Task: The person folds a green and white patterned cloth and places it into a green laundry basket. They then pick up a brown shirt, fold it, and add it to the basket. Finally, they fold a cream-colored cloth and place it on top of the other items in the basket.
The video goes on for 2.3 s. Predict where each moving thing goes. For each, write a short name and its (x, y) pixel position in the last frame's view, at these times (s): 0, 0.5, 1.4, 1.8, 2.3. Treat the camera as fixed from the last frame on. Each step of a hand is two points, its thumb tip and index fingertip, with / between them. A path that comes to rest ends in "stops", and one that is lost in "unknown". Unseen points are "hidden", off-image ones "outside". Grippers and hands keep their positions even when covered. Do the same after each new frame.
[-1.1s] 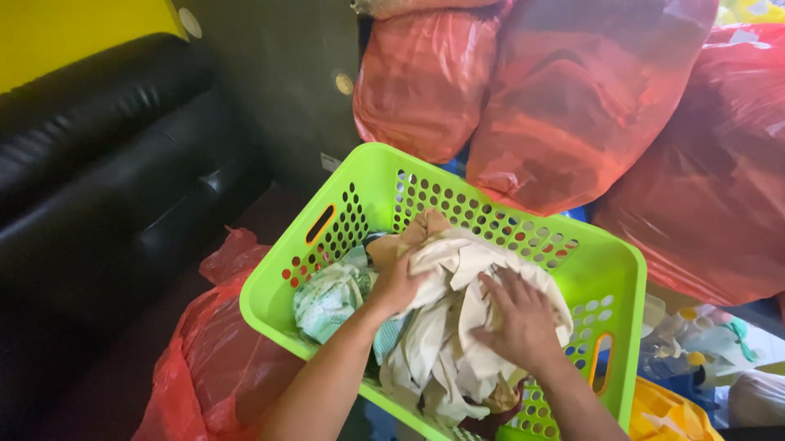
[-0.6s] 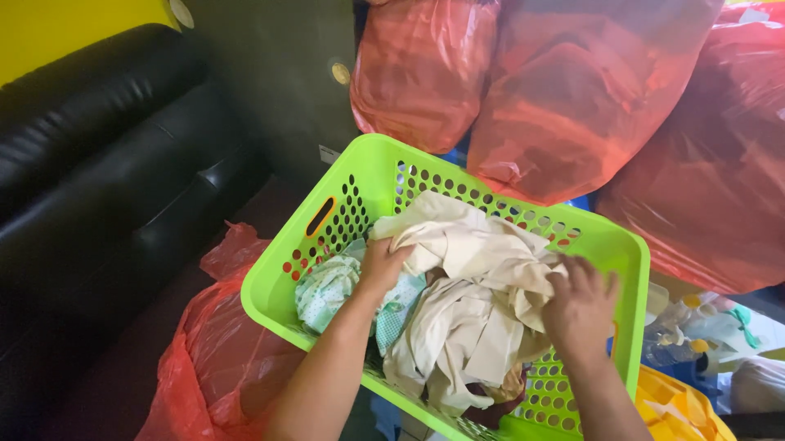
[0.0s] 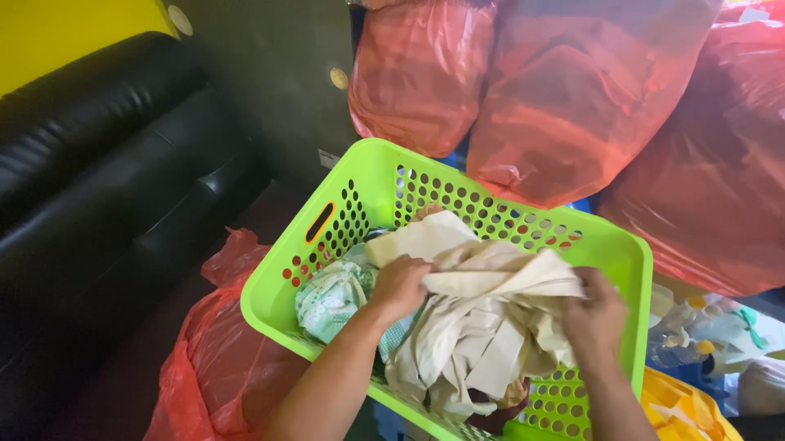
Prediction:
left hand: (428, 291)/(442, 275) (402, 265)/(410, 247) (475, 359)/(489, 318) (405, 258)/(414, 253) (452, 289)/(463, 250)
right hand: (561, 287)/(566, 269) (517, 351)/(503, 293) (556, 312)/(555, 286) (564, 306)/(558, 295) (491, 324)/(471, 289)

